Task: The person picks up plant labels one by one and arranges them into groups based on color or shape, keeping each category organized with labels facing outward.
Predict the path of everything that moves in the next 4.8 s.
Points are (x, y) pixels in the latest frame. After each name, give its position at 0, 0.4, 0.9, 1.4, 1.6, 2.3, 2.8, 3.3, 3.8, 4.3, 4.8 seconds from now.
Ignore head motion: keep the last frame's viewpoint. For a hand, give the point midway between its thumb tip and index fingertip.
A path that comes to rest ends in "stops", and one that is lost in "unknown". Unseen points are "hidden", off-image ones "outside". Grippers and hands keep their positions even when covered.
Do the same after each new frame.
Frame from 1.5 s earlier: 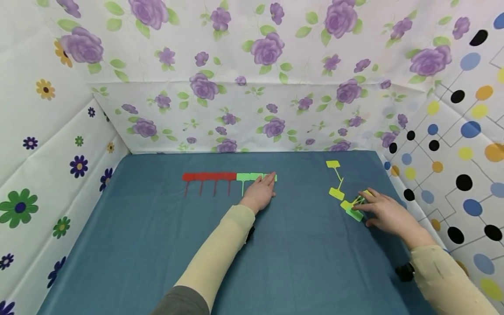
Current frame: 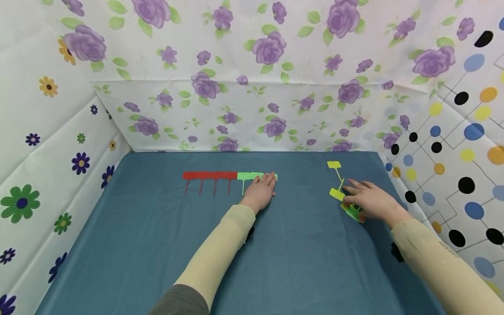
green plant label: (354, 214) (354, 215) (355, 215) (356, 214) (356, 215) (342, 202) (311, 190) (294, 184) (286, 179) stops
right hand: (349, 211) (350, 213) (353, 216) (355, 216) (354, 216) (337, 206) (308, 195) (292, 188) (284, 182) stops

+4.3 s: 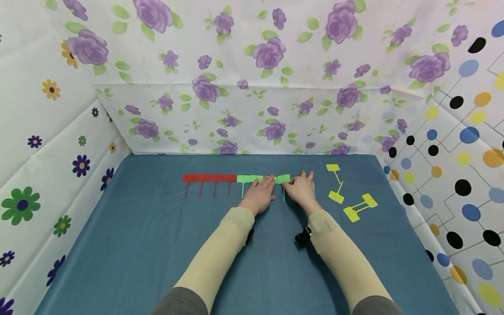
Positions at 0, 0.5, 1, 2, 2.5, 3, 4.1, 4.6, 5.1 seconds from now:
right hand: (283, 185) (283, 184) (284, 182) (284, 182) (284, 181) (291, 179) (295, 181) (297, 180) (301, 182)

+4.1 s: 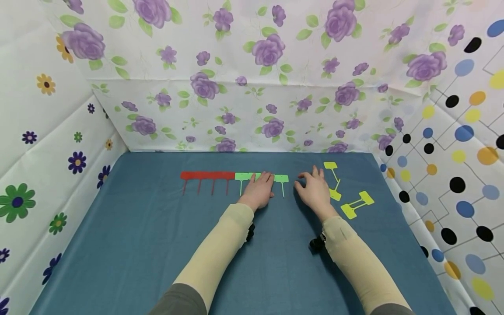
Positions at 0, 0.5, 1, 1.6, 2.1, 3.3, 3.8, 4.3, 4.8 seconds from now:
left hand: (271, 184) (271, 183) (274, 182) (285, 183) unknown
right hand: (293, 179) (295, 178) (299, 180) (318, 192) (324, 193) (334, 192) (328, 192) stops

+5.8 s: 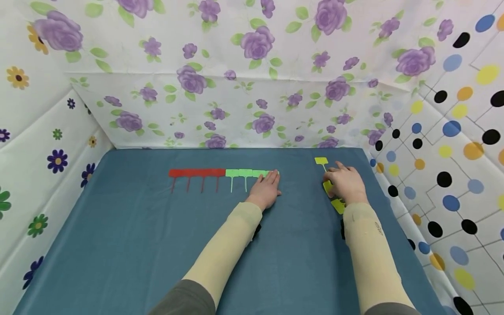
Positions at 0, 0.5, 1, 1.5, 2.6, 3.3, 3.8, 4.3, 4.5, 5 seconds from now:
yellow plant label: (328, 187) (329, 189) (322, 183) (313, 175) (289, 174) stops
right hand: (323, 188) (322, 186) (318, 179) (312, 173) (291, 171) stops

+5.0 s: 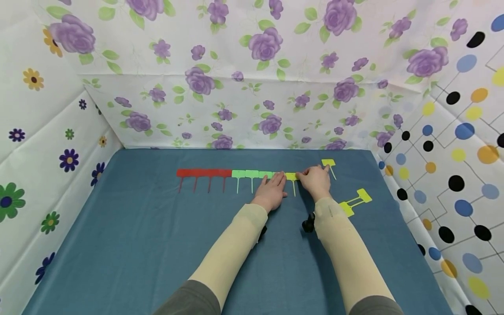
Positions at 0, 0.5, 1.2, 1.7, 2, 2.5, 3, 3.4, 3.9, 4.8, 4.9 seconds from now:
right hand: (296, 175) (297, 174) (302, 173) (314, 174) (326, 176) (348, 181) (362, 190) (342, 202) stops

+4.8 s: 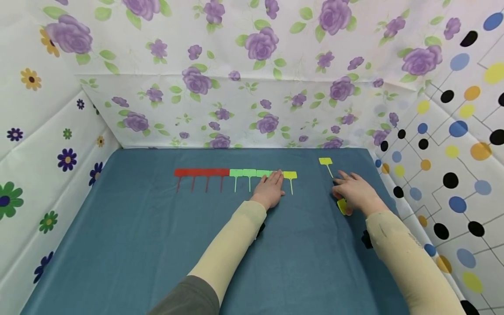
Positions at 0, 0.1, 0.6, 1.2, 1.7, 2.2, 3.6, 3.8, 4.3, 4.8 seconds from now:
yellow plant label: (343, 207) (343, 206) (342, 207) (341, 207) (342, 207) (344, 207) (305, 177) stops
right hand: (340, 204) (340, 204) (337, 204) (337, 205) (336, 205) (339, 206) (308, 174) stops

